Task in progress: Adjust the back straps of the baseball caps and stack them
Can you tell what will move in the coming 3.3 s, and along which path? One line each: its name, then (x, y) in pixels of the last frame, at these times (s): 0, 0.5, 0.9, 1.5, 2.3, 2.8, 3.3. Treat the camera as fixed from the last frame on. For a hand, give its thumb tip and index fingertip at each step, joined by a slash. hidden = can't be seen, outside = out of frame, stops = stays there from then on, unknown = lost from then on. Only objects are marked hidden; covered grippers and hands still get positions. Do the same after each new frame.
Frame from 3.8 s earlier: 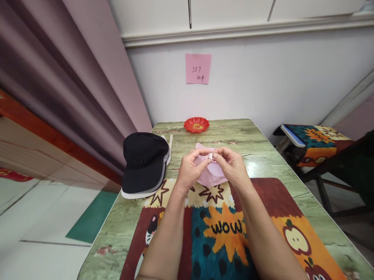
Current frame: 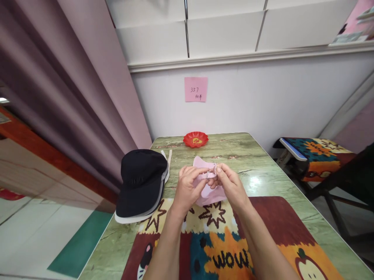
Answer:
right hand: (216, 167)/(213, 175) (213, 167)/(214, 176) (215, 168)/(216, 176) (212, 173)/(216, 179) (212, 174)/(214, 179) (213, 172)/(215, 177) (214, 176)/(217, 182)

